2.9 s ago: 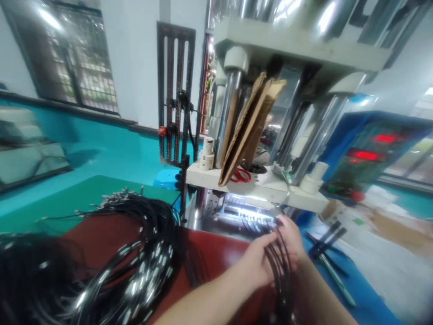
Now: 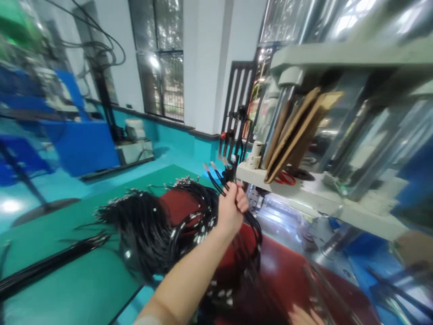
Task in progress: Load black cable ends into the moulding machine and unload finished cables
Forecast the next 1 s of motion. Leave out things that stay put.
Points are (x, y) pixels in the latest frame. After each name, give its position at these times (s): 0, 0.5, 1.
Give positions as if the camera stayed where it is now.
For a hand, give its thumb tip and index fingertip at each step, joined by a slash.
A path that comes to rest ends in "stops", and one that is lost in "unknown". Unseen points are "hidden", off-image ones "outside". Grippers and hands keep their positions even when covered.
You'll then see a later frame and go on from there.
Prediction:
bunch of black cables: (245, 213) (204, 168) (216, 197)
bunch of black cables: (265, 287) (265, 287) (257, 278)
slotted metal jig bar: (315, 296) (315, 296) outside
left hand: (236, 183)/(241, 187) (191, 145)/(197, 147) (230, 252)/(238, 235)

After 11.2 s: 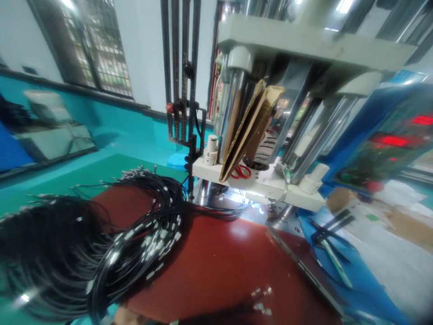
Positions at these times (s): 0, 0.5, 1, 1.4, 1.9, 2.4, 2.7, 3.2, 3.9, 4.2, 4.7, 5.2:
bunch of black cables: (227, 311) (227, 311) (227, 311) outside outside (236, 303) (243, 298) (246, 296) (238, 301) (224, 290) (232, 301) (234, 303)
slotted metal jig bar: (302, 268) (302, 268) (302, 268) (302, 268) (302, 268) (302, 268) (302, 268) (302, 268) (302, 268) (295, 262) (264, 265) (261, 260)
right hand: (321, 252)/(321, 227) (331, 245)/(325, 227) outside/(313, 324) outside outside (286, 280)/(275, 262) (288, 266)/(281, 247) (266, 249)/(254, 244) (269, 253)/(260, 243) (322, 298)/(315, 289) (272, 275)/(261, 278) (268, 278)/(258, 268)

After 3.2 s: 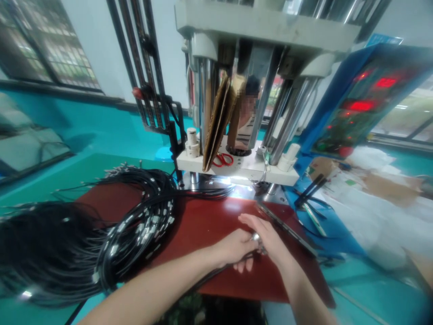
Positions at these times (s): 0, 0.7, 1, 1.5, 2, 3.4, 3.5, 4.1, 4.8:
bunch of black cables: (235, 254) (228, 258) (216, 252) (224, 259) (226, 260) (224, 258) (224, 258) (213, 251) (219, 254)
slotted metal jig bar: (287, 229) (287, 229) (281, 225) (252, 230) (249, 226) (249, 230) (248, 230) (248, 230) (243, 229)
left hand: (260, 242)/(258, 256) (257, 244)/(253, 253) (244, 235)/(238, 238) (250, 248)/(246, 252) (250, 250)/(248, 258) (246, 243)/(242, 252) (246, 243)/(242, 252) (232, 222)/(234, 232) (245, 241)/(242, 245)
right hand: (251, 216)/(242, 215) (255, 219)/(248, 213) (302, 247)/(297, 242) (258, 236)/(250, 240) (255, 238)/(247, 233) (255, 239)/(248, 234) (254, 240)/(248, 235) (254, 239)/(249, 235) (249, 242)/(243, 236)

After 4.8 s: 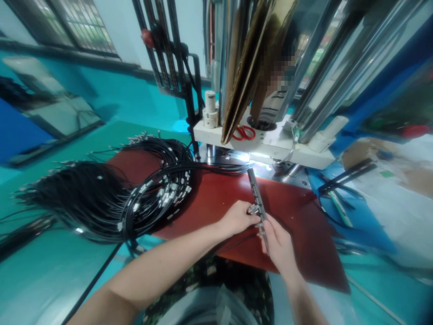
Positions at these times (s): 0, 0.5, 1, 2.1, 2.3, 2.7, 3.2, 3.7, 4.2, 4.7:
slotted metal jig bar: (260, 208) (262, 209) (260, 209) (262, 212) (258, 211) (261, 214) (255, 211) (259, 215) (255, 216) (262, 217)
left hand: (262, 219)/(259, 222) (253, 204)/(250, 208) (258, 214)/(254, 216) (254, 202)/(251, 210) (254, 202)/(250, 209) (240, 186)/(237, 192) (247, 199)/(242, 203) (246, 196)/(241, 202) (244, 197)/(242, 199) (241, 170)/(237, 167)
right hand: (266, 221)/(260, 214) (269, 220)/(263, 215) (268, 220)/(265, 209) (268, 222)/(266, 210) (264, 223)/(263, 210) (266, 222)/(265, 210) (261, 223)/(260, 212) (264, 223)/(263, 212) (261, 224)/(258, 213) (267, 231)/(265, 216)

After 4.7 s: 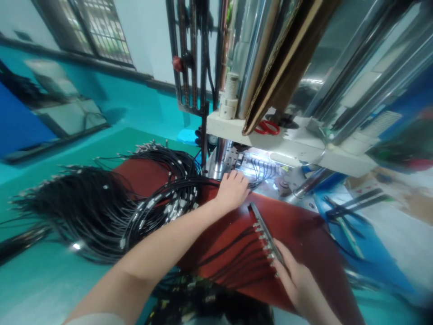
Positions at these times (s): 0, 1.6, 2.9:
slotted metal jig bar: (269, 242) (259, 221) (259, 221)

